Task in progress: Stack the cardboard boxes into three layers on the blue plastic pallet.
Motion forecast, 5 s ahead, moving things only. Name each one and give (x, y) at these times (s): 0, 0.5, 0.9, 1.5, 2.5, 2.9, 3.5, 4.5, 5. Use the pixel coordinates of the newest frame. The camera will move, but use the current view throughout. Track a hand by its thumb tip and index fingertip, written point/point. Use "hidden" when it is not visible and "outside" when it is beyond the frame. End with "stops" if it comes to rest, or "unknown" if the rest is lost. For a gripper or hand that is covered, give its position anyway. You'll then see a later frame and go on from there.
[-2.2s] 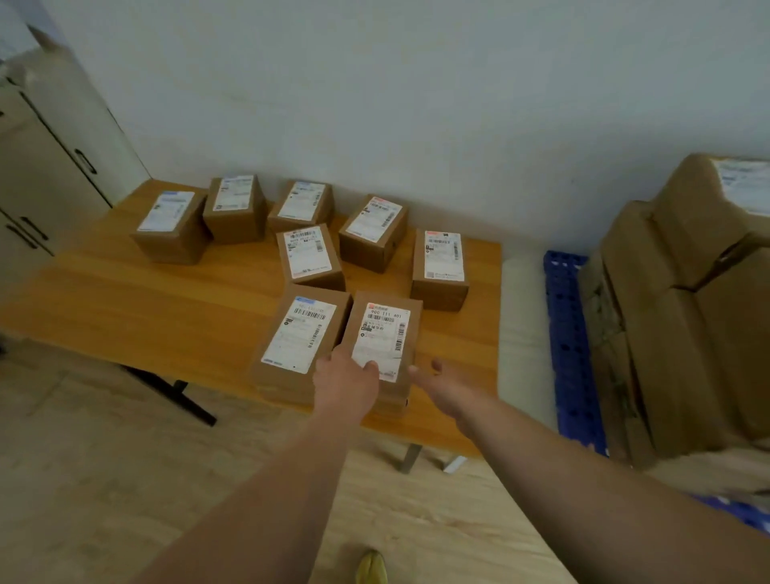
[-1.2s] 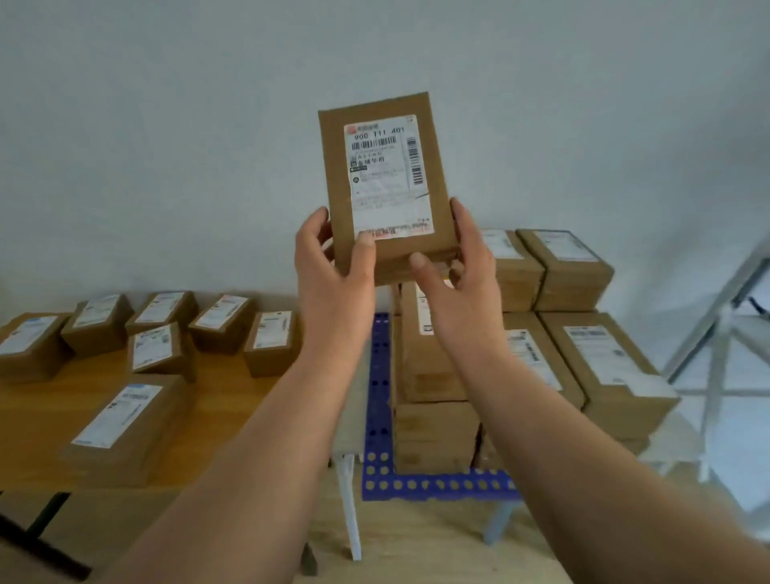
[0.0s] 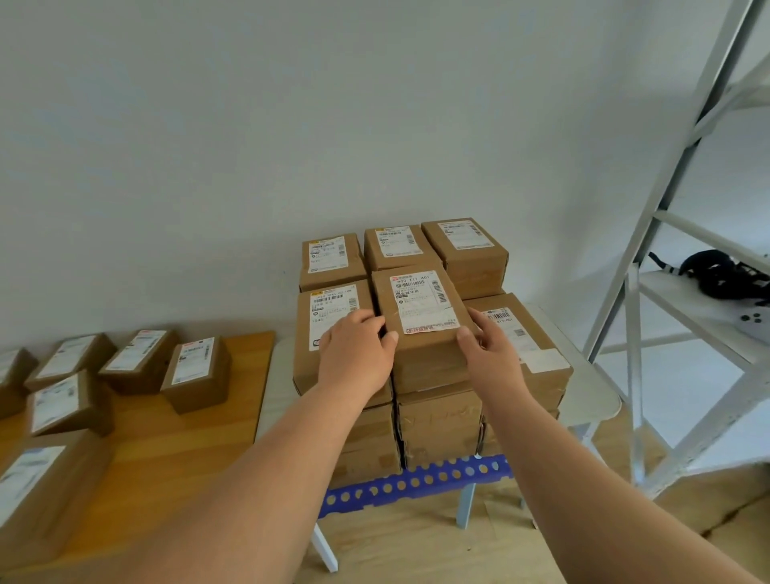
large cardboard box with blue-marked label: (42, 496) (42, 496) (42, 496) (42, 496) (70, 499) (95, 382) (384, 184) (505, 300) (490, 316)
left hand: (392, 326)/(382, 308) (390, 327)/(379, 305) (388, 323)/(376, 299) (122, 389)/(109, 368) outside (11, 427)/(1, 408) (331, 256)/(310, 222) (504, 296)/(488, 282) (490, 308)/(475, 294)
right hand: (462, 323)/(471, 306) (460, 324)/(471, 306) (463, 317)/(483, 301) (173, 362)/(170, 331) (18, 511)/(66, 489) (44, 431)/(98, 373) (390, 253)/(453, 197) (564, 305)/(570, 293) (541, 314)/(551, 302)

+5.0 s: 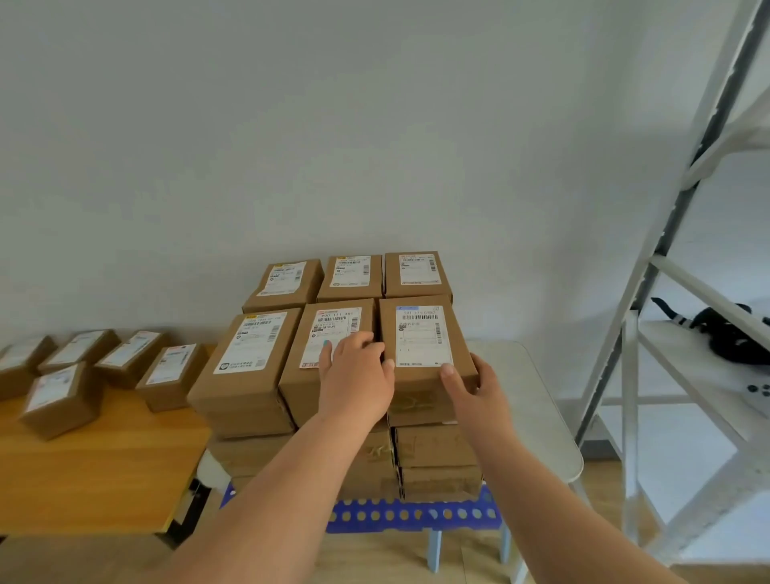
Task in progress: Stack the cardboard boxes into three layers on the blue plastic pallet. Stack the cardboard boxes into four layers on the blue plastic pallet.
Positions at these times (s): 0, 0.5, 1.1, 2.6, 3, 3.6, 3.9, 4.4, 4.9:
large cardboard box with blue-marked label: (423, 355) (422, 354) (421, 339) stops
small cardboard box with orange-marked label: (132, 358) (132, 358) (132, 358) (132, 358) (132, 358) (132, 358) (132, 358) (138, 354) (145, 369)
left hand: (388, 351)/(384, 334) (379, 351)/(378, 330) (342, 338)/(341, 314) (213, 365)/(185, 346) (9, 391)/outside (60, 386)/(45, 371) (81, 371)/(61, 352) (130, 355)/(108, 333) (132, 381)/(117, 352)
right hand: (443, 362)/(470, 350) (440, 361)/(470, 353) (457, 346)/(480, 338) (296, 354)/(310, 318) (32, 384)/(54, 345) (101, 372)/(147, 344) (112, 385)/(170, 354) (130, 383)/(181, 348) (135, 387)/(185, 353)

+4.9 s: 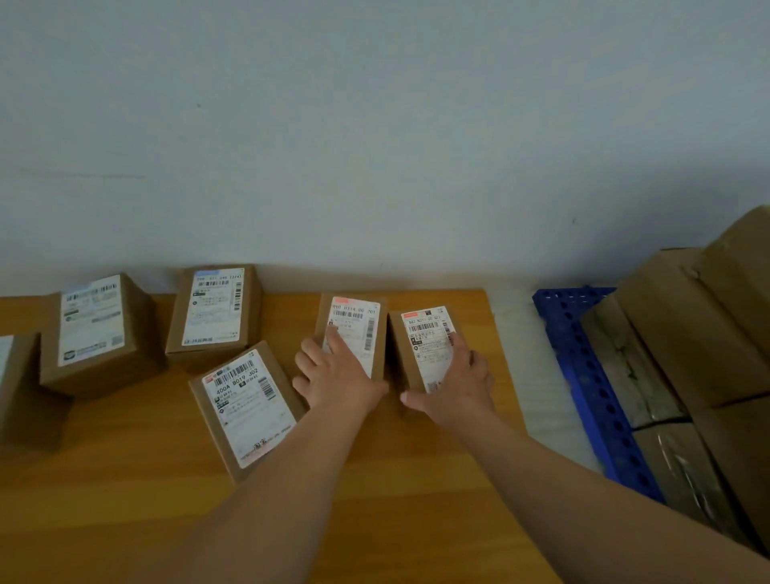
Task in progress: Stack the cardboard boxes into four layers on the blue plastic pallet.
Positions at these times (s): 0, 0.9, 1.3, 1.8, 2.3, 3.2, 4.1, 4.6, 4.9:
small cardboard box with orange-marked label: (351, 341) (460, 395) outside outside outside outside outside stops
small cardboard box with orange-marked label: (427, 353) (574, 393) outside outside outside outside outside stops
left hand: (388, 383)/(326, 325) (476, 439)/(421, 406) outside outside outside outside outside outside (185, 568)/(113, 544)
right hand: (402, 396)/(459, 331) (617, 444)/(617, 403) outside outside outside outside outside outside/(437, 470) (327, 480)/(350, 387)

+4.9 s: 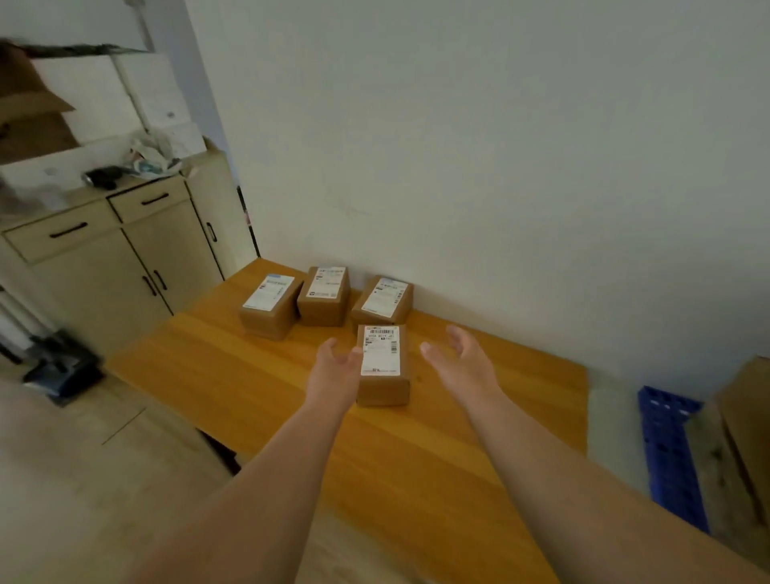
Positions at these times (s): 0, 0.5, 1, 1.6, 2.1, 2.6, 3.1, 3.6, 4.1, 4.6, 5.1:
small cardboard box with barcode label: (381, 362) (382, 361) (437, 345) (691, 383) outside hidden hidden outside outside outside outside
left hand: (357, 344)/(331, 334) (365, 354)/(353, 354) (422, 341)/(420, 338) (684, 404)/(650, 374) outside unknown
right hand: (423, 341)/(449, 320) (389, 355)/(422, 356) (443, 343)/(464, 344) (741, 449)/outside outside unknown

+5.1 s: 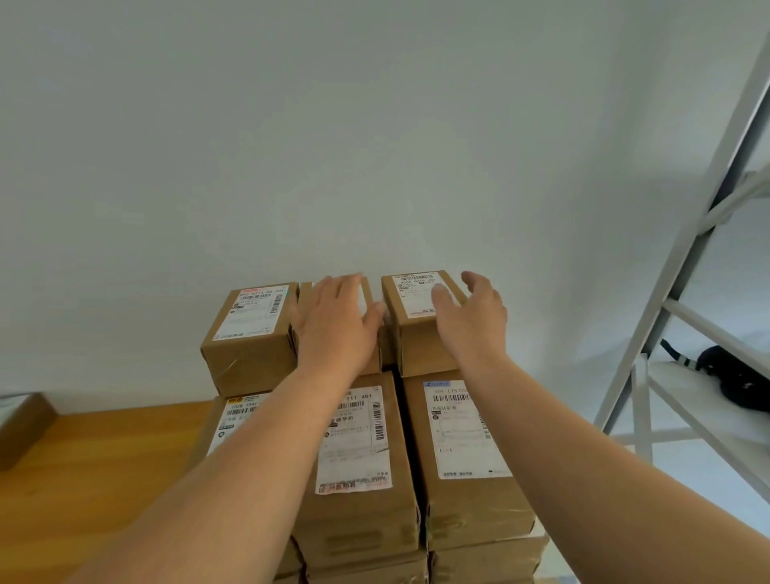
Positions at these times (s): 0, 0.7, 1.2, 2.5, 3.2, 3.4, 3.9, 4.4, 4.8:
left hand: (380, 296)/(357, 263) (366, 332)/(351, 289) (380, 337)/(361, 290) (411, 338)/(397, 284) (411, 321)/(420, 304) (413, 319)/(425, 306) (425, 315)/(430, 297) (423, 324)/(431, 309) (426, 330)/(431, 312)
right hand: (443, 283)/(467, 267) (421, 304)/(465, 282) (393, 327)/(458, 288) (467, 301)/(487, 326) (461, 302)/(470, 318) (466, 304)/(473, 320) (475, 303)/(475, 319) (477, 301)/(485, 319) (476, 301)/(486, 322)

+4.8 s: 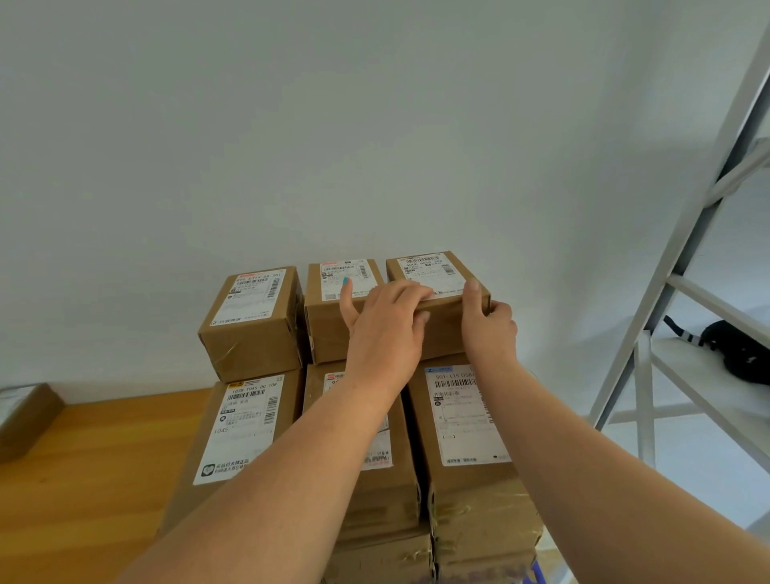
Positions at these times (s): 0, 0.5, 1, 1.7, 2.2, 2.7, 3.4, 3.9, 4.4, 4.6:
small cardboard box with orange-marked label: (253, 320) (253, 320) (253, 320) (253, 320) (253, 320) (253, 320) (261, 318) (266, 317) stops
left hand: (424, 310)/(430, 292) (348, 308)/(312, 259) (333, 308)/(307, 272) (348, 301)/(325, 278) (340, 296)/(332, 290) (338, 297)/(332, 291) (260, 308)/(190, 292) (283, 312)/(247, 299) (266, 330)/(247, 292) (264, 329)/(246, 292)
right hand: (476, 279)/(486, 301) (372, 287)/(373, 246) (376, 304)/(373, 265) (452, 282)/(480, 271) (450, 287)/(478, 272) (447, 288)/(477, 271) (305, 312)/(308, 273) (305, 320)/(306, 284) (305, 314)/(302, 277) (293, 314)/(282, 273)

